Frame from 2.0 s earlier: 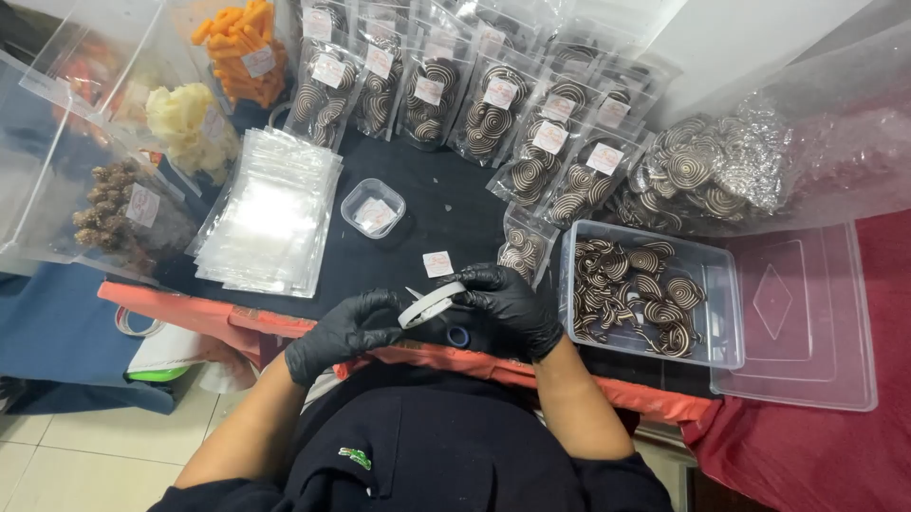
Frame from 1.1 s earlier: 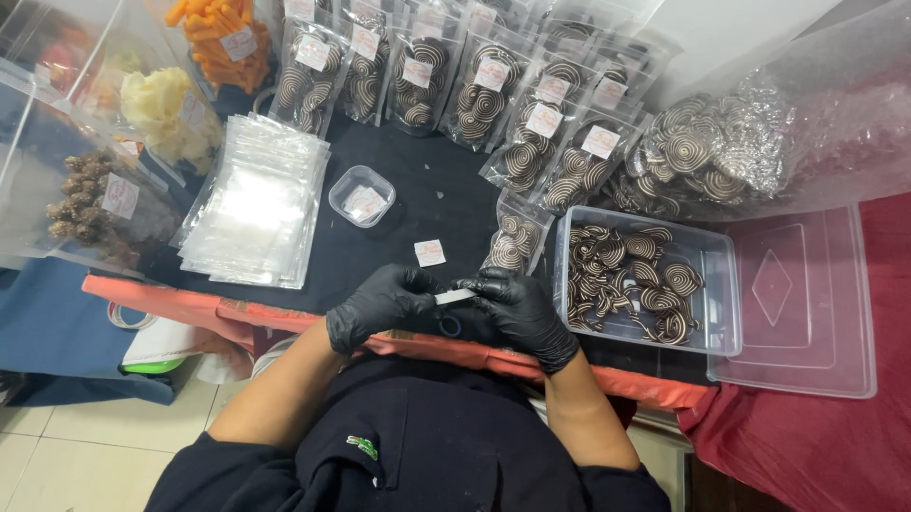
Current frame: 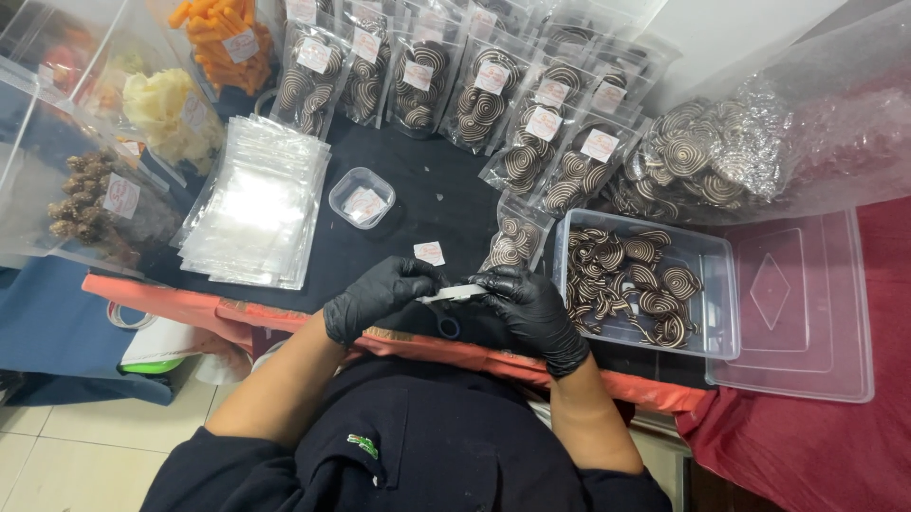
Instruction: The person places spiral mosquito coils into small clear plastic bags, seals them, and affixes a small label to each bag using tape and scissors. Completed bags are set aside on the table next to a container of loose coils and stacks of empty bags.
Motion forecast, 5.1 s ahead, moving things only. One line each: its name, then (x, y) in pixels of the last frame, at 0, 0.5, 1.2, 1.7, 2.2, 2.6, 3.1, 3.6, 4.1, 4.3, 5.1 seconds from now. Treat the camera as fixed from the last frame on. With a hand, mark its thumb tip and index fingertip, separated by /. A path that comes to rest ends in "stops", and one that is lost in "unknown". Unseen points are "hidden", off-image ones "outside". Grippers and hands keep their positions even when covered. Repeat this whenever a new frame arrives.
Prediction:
roll of clear tape: (455, 293) (459, 291) (453, 295) (449, 273) (434, 272) (414, 272) (433, 284) (392, 268) (345, 263) (353, 258) hidden
left hand: (437, 284)/(446, 281) (450, 294)/(453, 291) (437, 290)/(440, 286) (447, 306)/(447, 289) (451, 312)/(450, 293) (439, 298)/(435, 290) (434, 304)/(432, 291) (403, 278)/(403, 237) (415, 264)/(411, 257) (427, 257)/(419, 248) (395, 249)/(388, 241)
right hand: (477, 294)/(475, 277) (477, 291)/(474, 276) (474, 298)/(470, 281) (475, 287)/(483, 263) (468, 272)/(465, 272) (461, 266)/(455, 269) (464, 254)/(455, 256) (470, 246)/(467, 250) (451, 253)/(464, 245) (456, 250)/(466, 244) (408, 299)/(417, 253)

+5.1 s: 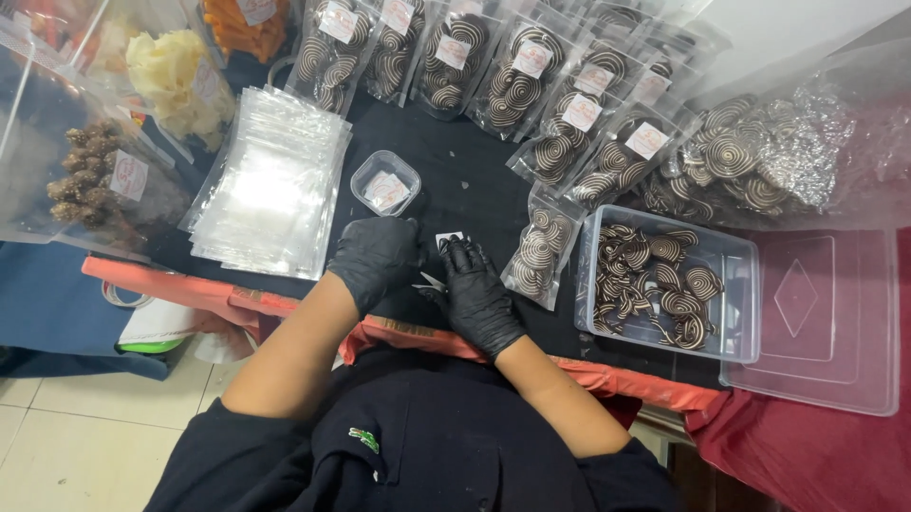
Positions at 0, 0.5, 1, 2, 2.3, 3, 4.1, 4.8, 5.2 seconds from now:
small white label with red print: (448, 240) (452, 250) (450, 250) (441, 240) (498, 217) (428, 251) (488, 261) (574, 284) (550, 257)
blue-handled scissors: (434, 286) (446, 294) (469, 314) (464, 280) (513, 263) (462, 313) (580, 308) stops
clear bag filled with spiral coils: (541, 247) (541, 247) (541, 247) (541, 247) (541, 247) (541, 247) (541, 247) (532, 250) (533, 274)
left hand: (421, 242)/(412, 232) (418, 255)/(409, 242) (424, 263)/(415, 251) (401, 291)/(399, 271) (397, 297)/(396, 284) (423, 254)/(416, 254) (496, 269)/(482, 252) (521, 233)/(515, 227) (500, 255)/(501, 244)
right hand: (430, 293)/(441, 246) (465, 315)/(454, 289) (462, 333)/(447, 309) (457, 298)/(448, 293) (500, 286)/(496, 264) (455, 347)/(452, 310) (506, 264)/(508, 247) (588, 284)/(592, 290) (555, 268)/(555, 259)

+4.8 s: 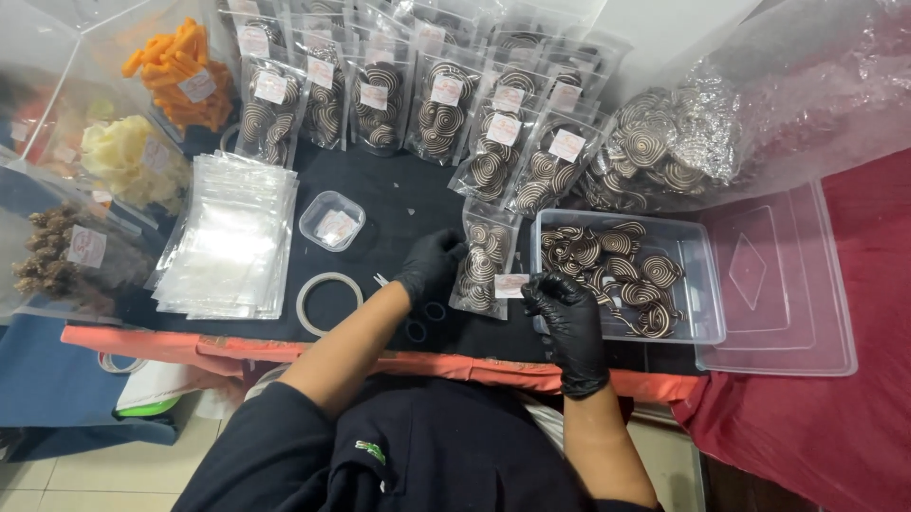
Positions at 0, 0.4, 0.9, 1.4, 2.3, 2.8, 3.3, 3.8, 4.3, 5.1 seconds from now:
small white label with red print: (510, 286) (482, 264) (480, 272) (477, 274) (472, 273) (462, 261) (464, 260) (464, 260) (459, 256) (436, 232)
clear bag filled with spiral coils: (483, 262) (471, 282) (472, 289) (473, 286) (467, 287) (460, 278) (457, 279) (457, 278) (452, 276) (431, 243)
left hand: (469, 247)/(466, 243) (443, 269)/(445, 260) (440, 270)/(445, 255) (473, 269)/(467, 250) (463, 267)/(460, 256) (449, 260)/(449, 242) (451, 254)/(451, 233) (446, 254)/(447, 237) (445, 250)/(446, 238) (428, 225)/(427, 200)
right hand: (522, 284)/(529, 289) (486, 273)/(489, 265) (491, 273)/(494, 273) (485, 270)/(503, 272) (501, 259)/(513, 259) (491, 286)/(482, 260) (482, 287)/(474, 251) (494, 287)/(488, 259) (455, 299)/(473, 252) (465, 193)/(463, 179)

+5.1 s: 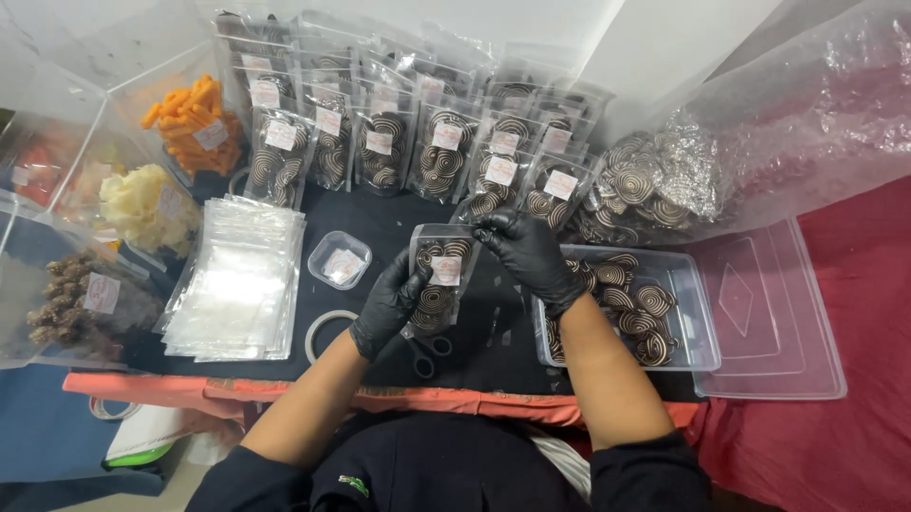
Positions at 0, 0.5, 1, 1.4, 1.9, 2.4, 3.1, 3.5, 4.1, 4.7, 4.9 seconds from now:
roll of clear tape: (332, 337) (332, 337) (332, 337) (332, 337) (333, 331) (386, 341) (416, 351) (427, 358) (434, 356) (428, 356) (438, 356)
small white label with red print: (446, 270) (427, 173) (437, 159) stops
clear bag filled with spiral coils: (438, 280) (426, 177) (434, 174) stops
left hand: (437, 264)/(434, 240) (385, 279)/(357, 236) (359, 294)/(325, 257) (324, 310)/(305, 272) (358, 363)/(353, 346) (359, 364)/(365, 355) (418, 355)/(417, 341) (427, 358)/(425, 349) (431, 354)/(426, 349) (423, 348)/(425, 345) (431, 349)/(430, 348)
right hand: (472, 233)/(469, 221) (454, 139)/(452, 136) (479, 137)/(473, 120) (475, 144)/(473, 114) (392, 308)/(390, 294) (398, 330)/(392, 304) (434, 354)/(435, 332) (434, 360)/(429, 347) (439, 358)/(438, 344) (448, 359)/(447, 345) (454, 356)/(451, 345)

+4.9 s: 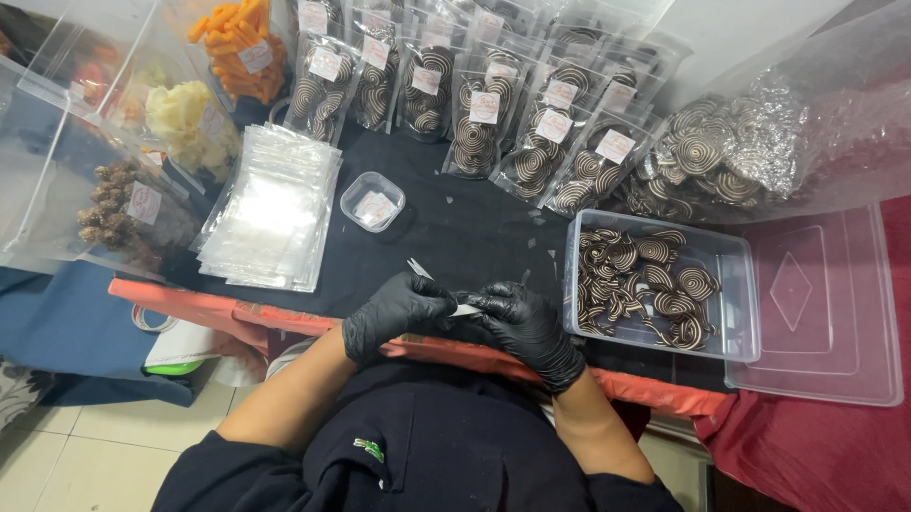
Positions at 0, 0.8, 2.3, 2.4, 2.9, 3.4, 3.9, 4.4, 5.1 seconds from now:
roll of clear tape: (461, 310) (457, 309) (464, 306) (463, 306) (461, 310) (450, 289) (441, 292) (357, 274) (357, 271)
left hand: (455, 303)/(454, 303) (455, 300)/(456, 300) (458, 307)/(457, 300) (455, 306)/(456, 297) (451, 306)/(453, 299) (473, 329)/(471, 306) (437, 332)/(448, 309) (379, 292)/(377, 276) (383, 286)/(378, 263)
right hand: (477, 313)/(477, 301) (479, 311)/(480, 302) (487, 306)/(483, 297) (489, 306)/(484, 296) (483, 312)/(481, 300) (469, 307)/(478, 285) (474, 273)/(475, 271) (435, 223)/(438, 222) (458, 236)/(454, 231)

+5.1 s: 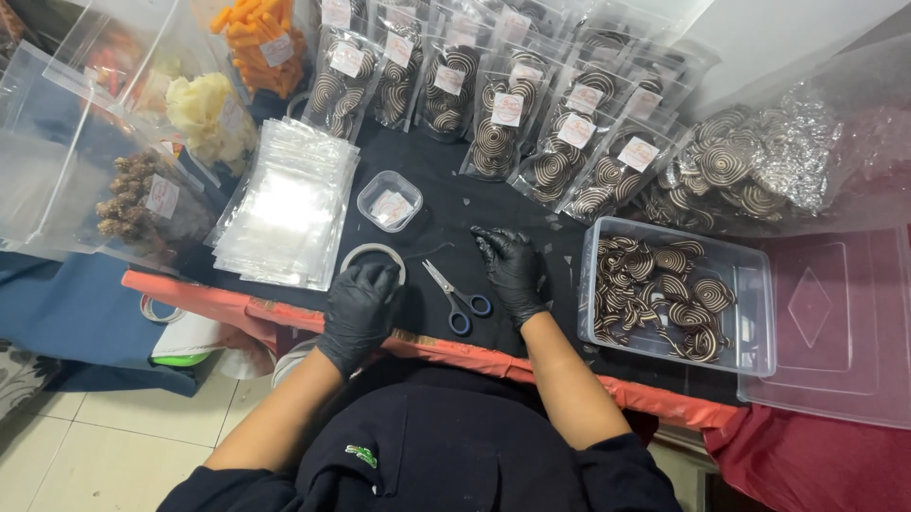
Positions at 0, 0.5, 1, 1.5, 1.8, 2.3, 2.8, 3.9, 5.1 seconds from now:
empty clear plastic bag: (290, 203) (301, 200) (301, 198) (527, 260) (519, 249) (510, 257) (499, 254) (503, 268) (521, 273)
left hand: (398, 286)/(395, 263) (339, 215)/(277, 171) (322, 214)/(257, 152) (504, 310)/(529, 246) (554, 289)/(543, 262) (540, 301)/(532, 280) (533, 297)/(538, 296) (523, 312)/(547, 255) (510, 282)/(527, 253)
right hand: (476, 239)/(472, 233) (505, 267)/(500, 262) (522, 275)/(524, 269) (566, 249)/(569, 247) (544, 293)/(561, 268) (527, 307)/(541, 283) (533, 300)/(536, 268) (541, 308)/(550, 292) (670, 313)/(684, 298)

